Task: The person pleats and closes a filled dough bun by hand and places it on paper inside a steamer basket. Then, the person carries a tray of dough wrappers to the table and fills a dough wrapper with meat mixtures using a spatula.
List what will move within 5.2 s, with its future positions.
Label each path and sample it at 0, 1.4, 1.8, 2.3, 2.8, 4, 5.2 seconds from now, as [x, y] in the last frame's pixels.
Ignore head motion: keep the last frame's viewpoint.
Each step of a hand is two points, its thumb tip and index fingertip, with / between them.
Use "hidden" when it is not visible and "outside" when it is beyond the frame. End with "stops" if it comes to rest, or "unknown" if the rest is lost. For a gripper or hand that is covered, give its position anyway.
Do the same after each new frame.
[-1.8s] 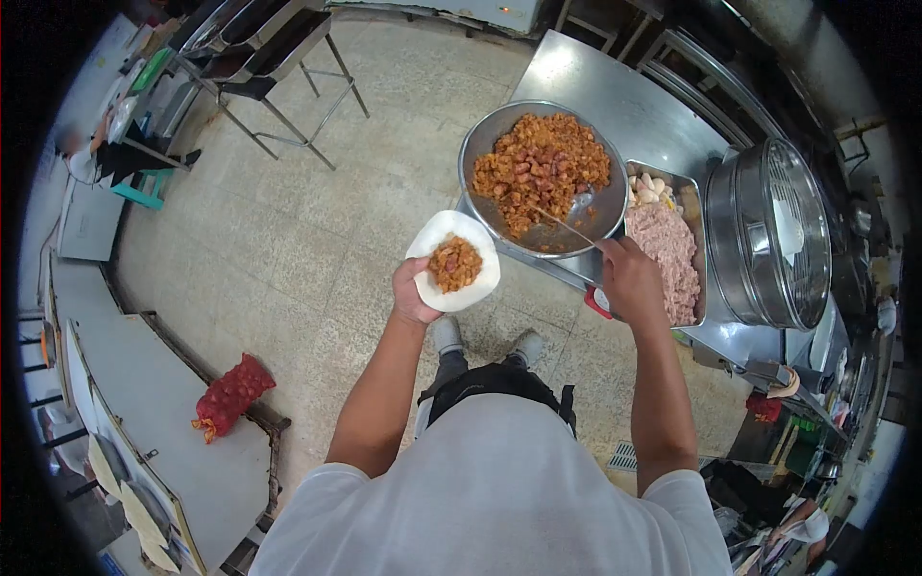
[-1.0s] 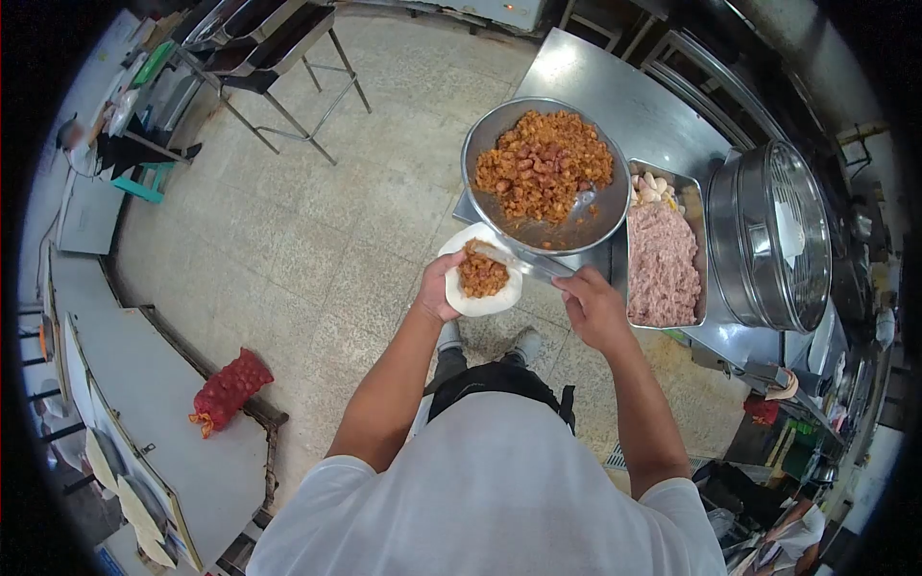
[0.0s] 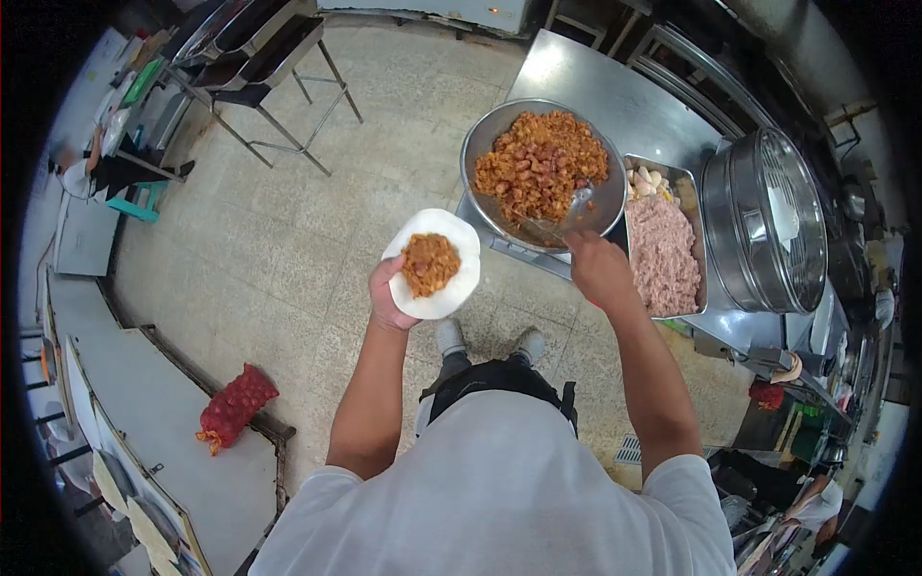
filled dough bun: [431, 264] [493, 273] [535, 265] [625, 293] [617, 300] [597, 306] [671, 270]
metal spatula: [549, 230] [539, 288] [584, 276] [699, 294] [718, 254] [675, 233] [709, 282]
left hand: [392, 254]/[427, 233] [461, 257]/[496, 243] [513, 249]/[545, 234] [599, 282]/[619, 263] [597, 295]/[611, 270] [579, 297]/[592, 274] [670, 267]/[672, 246]
right hand: [582, 251]/[574, 242] [603, 295]/[591, 283] [646, 297]/[637, 283] [733, 313]/[731, 307] [735, 277]/[732, 275] [689, 244]/[684, 235] [726, 317]/[729, 302]

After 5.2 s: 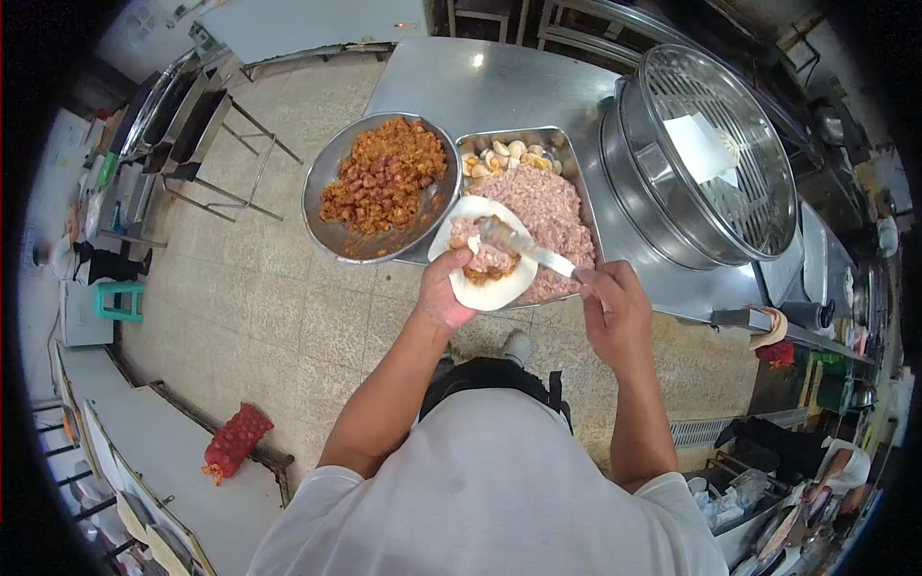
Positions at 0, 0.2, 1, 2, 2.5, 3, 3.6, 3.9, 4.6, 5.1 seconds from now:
filled dough bun: [484, 253] [478, 240] [476, 244] [406, 272] [402, 278] [405, 283] [439, 269] [439, 259] [392, 253] [409, 269]
metal spatula: [542, 255] [518, 265] [516, 254] [547, 235] [522, 266] [519, 254] [508, 260] [509, 279] [544, 195] [532, 173]
left hand: [466, 252]/[491, 223] [460, 244]/[474, 209] [450, 241]/[469, 211] [386, 288]/[403, 244] [387, 289]/[400, 252] [366, 278]/[402, 251] [419, 273]/[442, 239] [416, 256]/[448, 229] [326, 258]/[377, 221] [356, 265]/[401, 238]
right hand: [588, 294]/[579, 274] [571, 305]/[565, 285] [559, 307]/[553, 285] [588, 267]/[580, 251] [556, 285]/[549, 273] [549, 278]/[544, 267] [559, 299]/[550, 280] [564, 316]/[555, 295] [582, 211]/[577, 204] [561, 187]/[556, 181]

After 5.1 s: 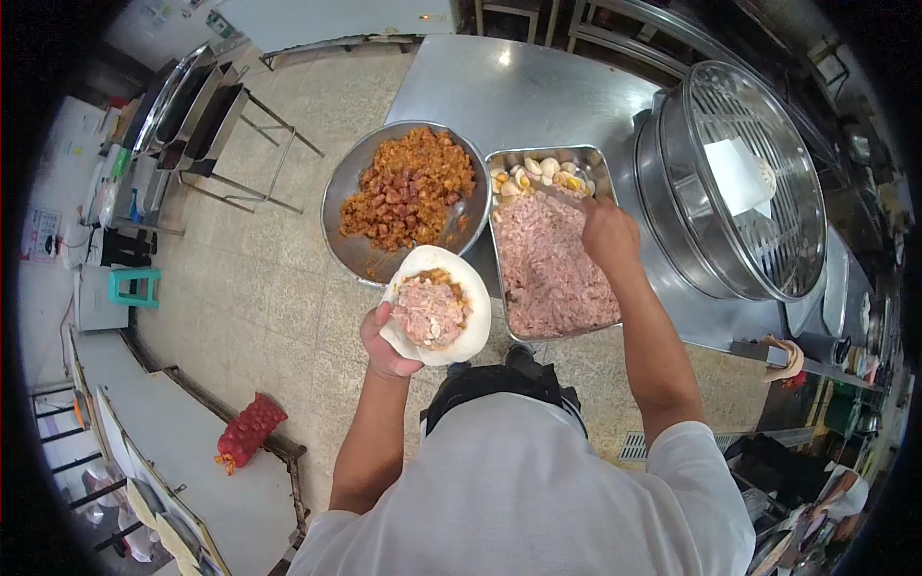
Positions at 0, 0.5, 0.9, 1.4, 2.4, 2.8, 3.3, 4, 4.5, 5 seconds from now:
filled dough bun: [434, 307] [444, 286] [470, 271] [459, 286] [403, 320] [404, 302] [425, 343] [455, 309] [423, 321] [479, 346]
metal spatula: [565, 199] [572, 204] [551, 267] [563, 296] [501, 335] [572, 268] [539, 265] [524, 306] [588, 312] [617, 331]
left hand: [379, 304]/[426, 271] [402, 290]/[440, 258] [430, 258]/[474, 233] [435, 278]/[471, 252] [361, 307]/[411, 279] [360, 301]/[397, 264] [380, 358]/[413, 308] [428, 319]/[465, 278] [363, 302]/[429, 279] [475, 332]/[494, 318]
right hand: [594, 216]/[590, 208] [598, 222]/[596, 213] [595, 294]/[590, 278] [612, 352]/[603, 332] [527, 391]/[517, 374] [599, 321]/[593, 304] [569, 300]/[561, 286] [575, 363]/[566, 348] [589, 338]/[591, 327] [532, 327]/[489, 310]

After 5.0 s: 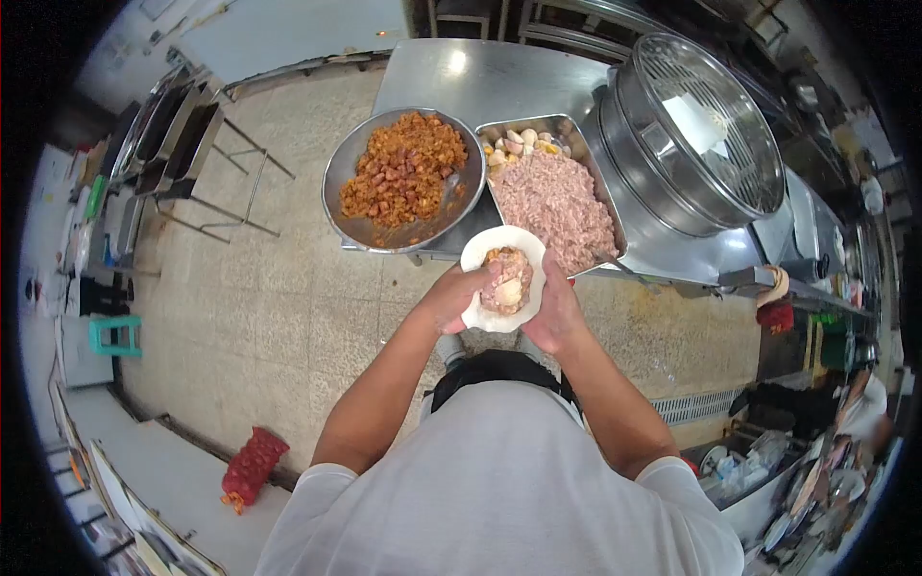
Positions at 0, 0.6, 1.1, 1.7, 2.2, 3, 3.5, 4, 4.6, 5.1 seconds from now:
filled dough bun: [504, 279] [543, 294] [517, 286] [440, 279] [444, 260] [392, 304] [384, 322] [396, 313] [415, 309] [422, 307]
left hand: [500, 263]/[511, 256] [521, 278]/[526, 260] [527, 288]/[507, 249] [433, 262]/[433, 237] [417, 245]/[426, 224] [319, 296]/[378, 245] [306, 306]/[378, 257] [314, 296]/[386, 253] [318, 294]/[401, 251] [320, 280]/[413, 245]
right hand: [553, 246]/[507, 246] [601, 249]/[547, 253] [545, 245]/[509, 254] [459, 236]/[433, 246] [498, 220]/[464, 222] [449, 285]/[444, 288] [439, 290]/[446, 275] [453, 283]/[464, 285] [468, 278]/[478, 275] [469, 281]/[477, 277]

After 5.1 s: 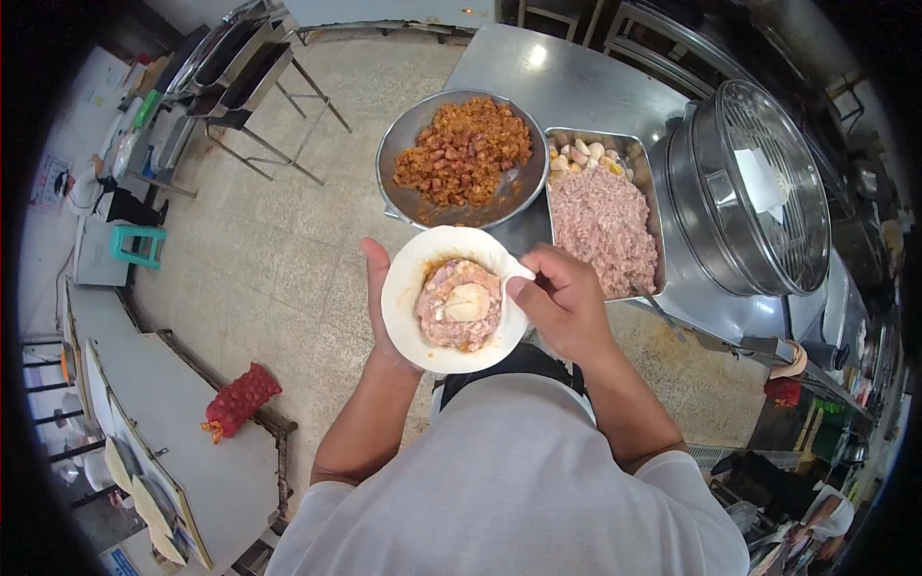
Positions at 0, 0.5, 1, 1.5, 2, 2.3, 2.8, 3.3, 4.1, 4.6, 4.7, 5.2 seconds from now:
filled dough bun: [455, 300] [459, 294] [461, 290] [471, 291] [469, 281] [467, 282] [469, 291] [474, 295] [473, 299] [466, 287] [462, 286] [475, 282]
left hand: [358, 246]/[462, 236] [350, 242]/[468, 233] [348, 240]/[471, 233] [373, 245]/[484, 243] [409, 267]/[478, 244] [446, 267]/[472, 253] [469, 288]/[477, 255] [480, 297]/[487, 264] [486, 306]/[503, 265] [392, 255]/[473, 242] [386, 248]/[474, 239] [400, 254]/[480, 236]
right hand: [510, 286]/[517, 283] [514, 272]/[520, 272] [516, 265]/[519, 259] [528, 270]/[535, 272] [524, 264]/[530, 255] [515, 281]/[521, 275] [507, 286]/[515, 281] [507, 290]/[514, 280] [508, 274]/[513, 266] [497, 282]/[503, 278] [496, 269]/[500, 257] [509, 266]/[519, 260]

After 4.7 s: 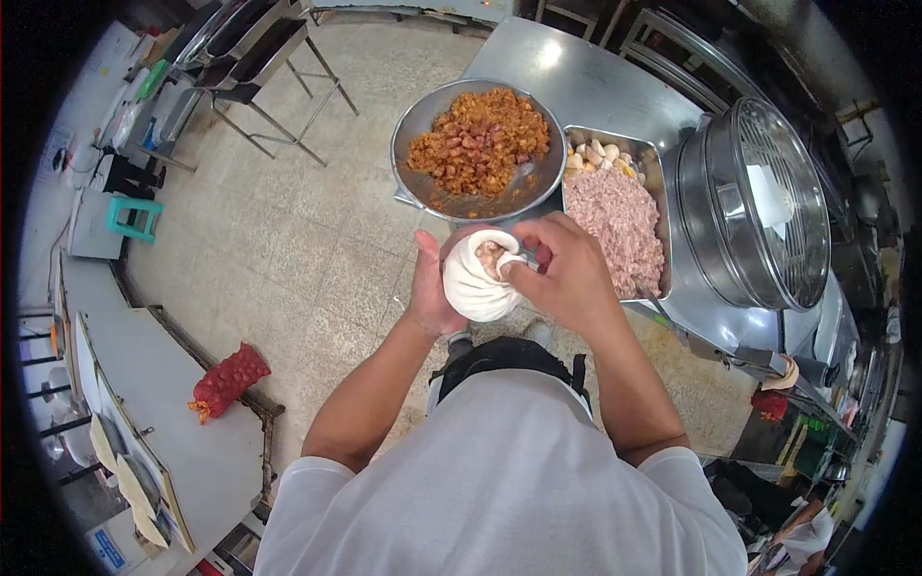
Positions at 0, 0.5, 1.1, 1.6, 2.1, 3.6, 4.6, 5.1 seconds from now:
filled dough bun: [483, 275] [497, 273] [500, 279] [491, 290] [492, 287] [489, 298] [472, 283] [467, 263]
left hand: [406, 231]/[495, 228] [421, 238]/[501, 227] [421, 238]/[510, 238] [430, 233]/[511, 256] [424, 230]/[517, 248] [426, 233]/[515, 258] [406, 236]/[499, 236] [390, 230]/[473, 207]
right hand: [520, 261]/[525, 249] [535, 259]/[543, 253] [542, 271]/[548, 267] [525, 290]/[538, 290] [533, 292]/[536, 268] [529, 300]/[540, 297] [490, 284]/[498, 274] [481, 268]/[493, 257]

